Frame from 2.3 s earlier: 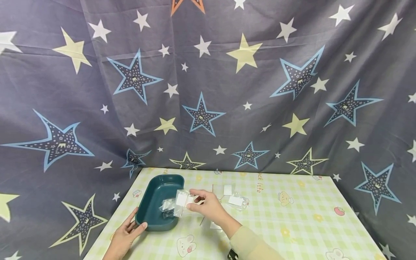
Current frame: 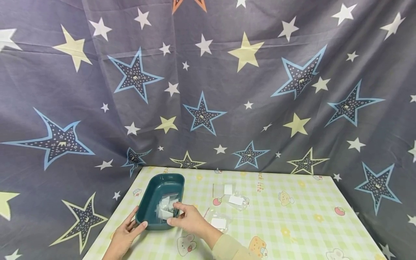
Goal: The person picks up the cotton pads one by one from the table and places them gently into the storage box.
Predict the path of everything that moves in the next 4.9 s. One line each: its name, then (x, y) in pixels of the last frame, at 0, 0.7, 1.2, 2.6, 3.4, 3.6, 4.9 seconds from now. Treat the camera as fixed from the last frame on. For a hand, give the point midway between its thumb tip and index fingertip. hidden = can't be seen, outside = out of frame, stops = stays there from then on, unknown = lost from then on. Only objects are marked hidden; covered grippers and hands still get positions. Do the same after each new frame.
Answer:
right hand: (166, 211) (169, 209) (184, 207) (221, 213) (218, 218) stops

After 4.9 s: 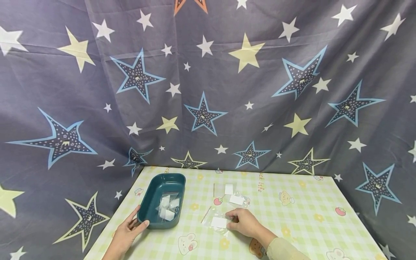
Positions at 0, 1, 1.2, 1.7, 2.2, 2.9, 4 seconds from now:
cotton pad in clear bag: (217, 221) (219, 213) (219, 211) (219, 204) (212, 193) (189, 187) (164, 208)
right hand: (221, 219) (221, 210) (222, 207) (219, 198) (208, 190) (185, 186) (158, 201)

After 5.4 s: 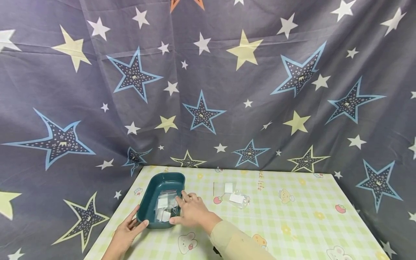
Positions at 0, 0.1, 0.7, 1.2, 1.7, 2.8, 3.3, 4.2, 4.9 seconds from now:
cotton pad in clear bag: (236, 198) (236, 198) (236, 198) (236, 198) (236, 198) (236, 199) (238, 197) (244, 191) (232, 184)
right hand: (168, 206) (170, 205) (195, 200) (232, 195) (237, 198) (235, 202) (239, 202) (244, 194) (232, 187)

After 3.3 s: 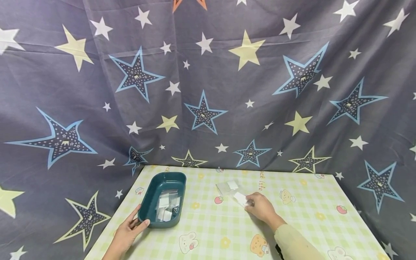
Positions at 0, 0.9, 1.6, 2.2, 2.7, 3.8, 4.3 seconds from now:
cotton pad in clear bag: (239, 197) (245, 191) (233, 184) (205, 185) (184, 188) (169, 194) (169, 194)
right hand: (240, 202) (245, 194) (233, 187) (206, 187) (186, 191) (179, 201) (209, 191)

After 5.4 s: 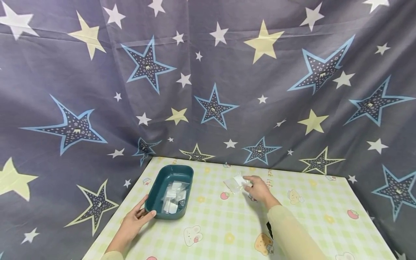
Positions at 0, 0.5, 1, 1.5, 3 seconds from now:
cotton pad in clear bag: (238, 182) (236, 182) (234, 183) (234, 183) (203, 177)
right hand: (238, 180) (234, 183) (235, 182) (236, 185) (203, 174)

